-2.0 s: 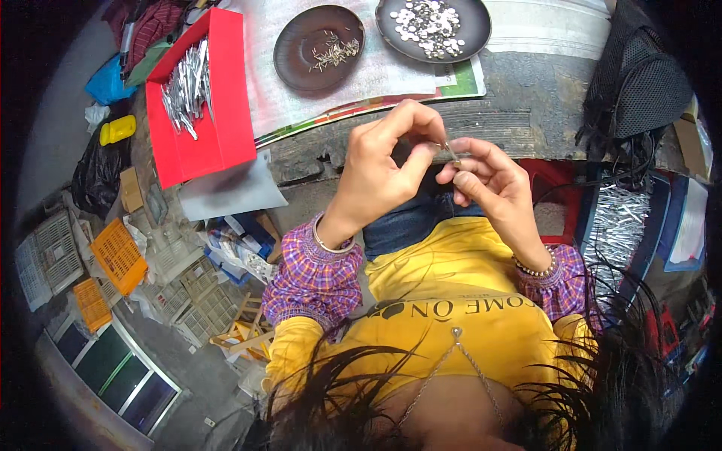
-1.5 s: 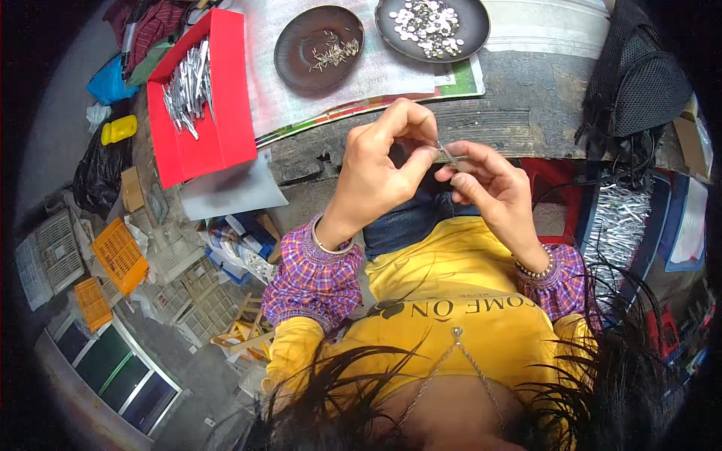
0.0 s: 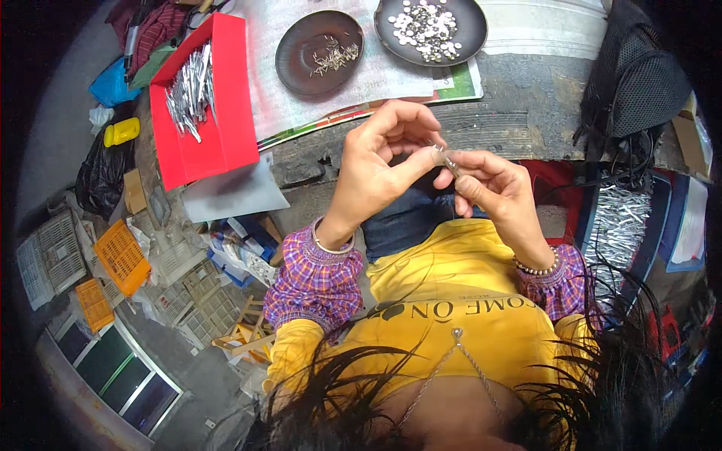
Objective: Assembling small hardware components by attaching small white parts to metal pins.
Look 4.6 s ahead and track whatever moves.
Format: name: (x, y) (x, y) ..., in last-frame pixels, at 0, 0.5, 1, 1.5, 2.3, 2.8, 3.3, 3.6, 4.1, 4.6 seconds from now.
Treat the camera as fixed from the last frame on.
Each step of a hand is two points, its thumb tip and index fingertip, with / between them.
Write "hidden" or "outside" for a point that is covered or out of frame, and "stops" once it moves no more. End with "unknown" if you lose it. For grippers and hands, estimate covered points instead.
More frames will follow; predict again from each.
slim metal compass body: (449, 165) (397, 163) (409, 150) (425, 148) (423, 133) (431, 139) (432, 142) (439, 146) (461, 142) (440, 143)
small white disc: hidden hidden hidden (464, 43) (465, 66) (447, 123) (448, 125) (450, 137) (472, 132) (450, 132)
tiny threaded metal pin: (438, 149) (394, 136) (417, 146) (432, 144) (431, 125) (440, 125) hidden hidden hidden hidden
left hand: (437, 152)/(434, 128) (394, 143)/(400, 131) (405, 152)/(411, 141) (421, 153)/(416, 141) (420, 147)/(420, 127) (421, 149)/(427, 122) (424, 150)/(431, 125) (428, 160)/(438, 137) (443, 156)/(456, 137) (427, 154)/(439, 135)
right hand: (457, 179)/(445, 157) (475, 128)/(456, 109) (488, 37)/(444, 10) (501, 63)/(467, 36) (481, 75)/(472, 62) (448, 137)/(441, 135) (449, 136)/(442, 130) (451, 141)/(442, 135) (470, 136)/(460, 125) (447, 135)/(440, 125)

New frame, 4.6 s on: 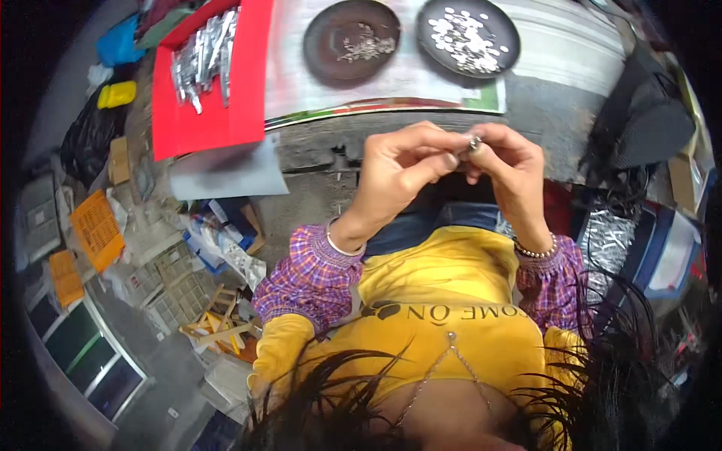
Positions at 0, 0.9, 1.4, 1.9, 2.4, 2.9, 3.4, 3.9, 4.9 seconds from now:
slim metal compass body: (466, 152) (472, 137) (470, 134) (466, 135) (472, 137) (473, 143) (470, 140) (470, 134) (468, 146)
small white disc: (475, 143) (483, 122) (481, 123) (477, 124) (480, 130) stops
left hand: (453, 161)/(469, 144) (463, 143)/(479, 126) (451, 136)/(469, 124) (449, 145)/(467, 127) (453, 142)/(472, 129) (466, 155)/(475, 134) (457, 151)/(471, 130) stops
right hand: (473, 146)/(466, 135) (480, 130)/(470, 123) (476, 133)/(465, 125) (484, 137)/(474, 126) (482, 138)/(475, 115) (482, 142)/(482, 124) (488, 135)/(473, 135) (498, 128)/(487, 118) (483, 146)/(485, 140)

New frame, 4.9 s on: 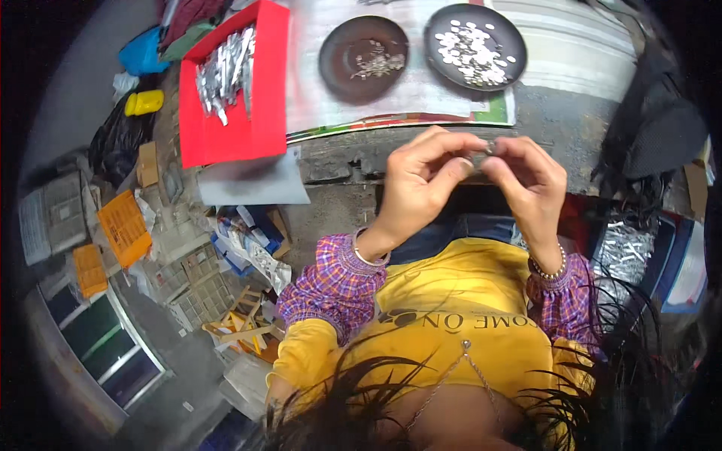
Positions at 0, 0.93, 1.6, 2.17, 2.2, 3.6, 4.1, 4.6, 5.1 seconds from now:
slim metal compass body: (479, 159) (453, 182) (441, 179) (428, 205) (427, 207) hidden hidden hidden hidden
left hand: (467, 164)/(479, 146) (290, 160)/(286, 164) (309, 164)/(308, 163) (425, 184)/(429, 169) (420, 184)/(424, 171) (266, 114)/(269, 107) (253, 102)/(245, 95) (229, 103)/(232, 99) (217, 105)/(225, 97)
right hand: (494, 158)/(496, 152) (460, 176)/(459, 181) (455, 181)/(446, 171) (447, 192)/(441, 185) (453, 193)/(446, 187) (533, 268)/(529, 245) (431, 274)/(409, 265) (241, 444)/(227, 416) (337, 450)/(326, 389)

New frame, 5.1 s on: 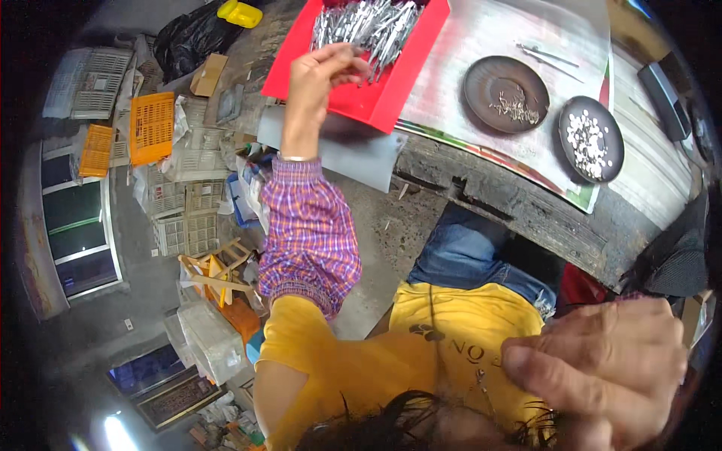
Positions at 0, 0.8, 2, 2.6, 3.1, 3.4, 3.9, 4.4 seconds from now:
slim metal compass body: (357, 56) (556, 239) (518, 240) (515, 248) (514, 249) (516, 249) (517, 252) (532, 254)
tiny threaded metal pin: hidden hidden hidden hidden hidden hidden (516, 106) (543, 222)
left hand: (356, 48)/(364, 46) (510, 115)/(517, 100) unknown
right hand: (551, 412)/(527, 361) (569, 229)/(549, 233) (519, 249)/(504, 239) (518, 258)/(505, 249) (515, 261)/(504, 252) (517, 260)/(507, 251) (519, 260)/(508, 250) (540, 244)/(519, 232)

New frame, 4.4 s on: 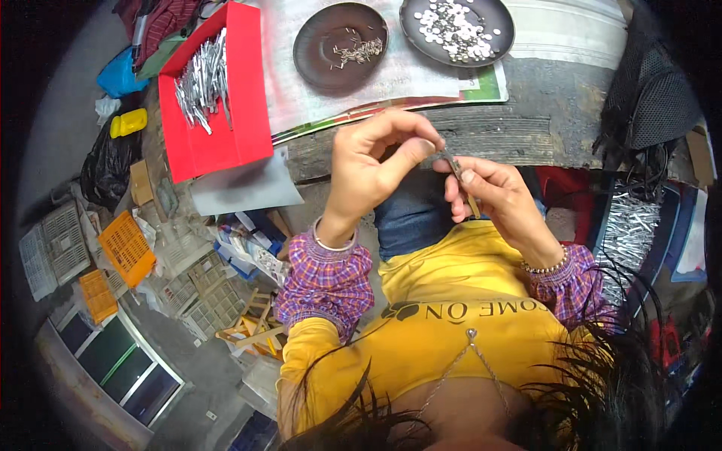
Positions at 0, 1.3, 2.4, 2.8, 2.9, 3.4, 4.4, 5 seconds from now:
slim metal compass body: (463, 184) (457, 176) (418, 155) (420, 143) (423, 139) (451, 141) (464, 149) (460, 147)
small white disc: hidden hidden (491, 41) (490, 50) (493, 55) (454, 128) (472, 139) (468, 135)
tiny threaded metal pin: (440, 151) (443, 155) (419, 146) (425, 133) (428, 128) hidden hidden hidden
left hand: (427, 142)/(431, 135) (434, 153)/(433, 133) (408, 152)/(411, 140) (420, 142)/(413, 131) (423, 136)/(416, 125) (438, 150)/(442, 125) (454, 160)/(463, 140) (451, 158)/(459, 137)
right hand: (464, 170)/(438, 169) (464, 182)/(442, 164) (514, 70)/(500, 46) (508, 66)/(494, 46) (512, 70)/(500, 50) (463, 143)/(452, 140) (467, 152)/(472, 144) (473, 139)/(465, 149)

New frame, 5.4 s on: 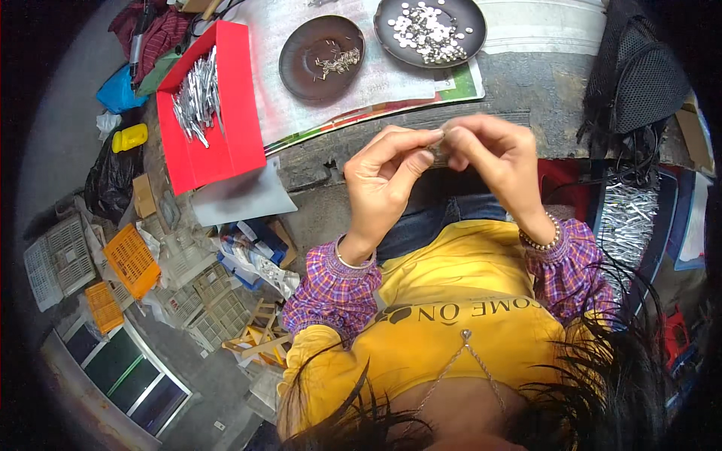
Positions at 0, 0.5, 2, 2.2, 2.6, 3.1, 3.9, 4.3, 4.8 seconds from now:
small white disc: (441, 132) (436, 130) (445, 137) (445, 137) (450, 136) (447, 135) (448, 138) (448, 138) (459, 136)
right hand: (454, 135)/(446, 135) (448, 145)/(443, 141) (448, 145)/(442, 143) (449, 145)/(439, 147) (454, 144)/(448, 140) (456, 140)/(441, 146) (466, 122)/(458, 111) (451, 140)/(442, 129) (458, 145)/(461, 146)

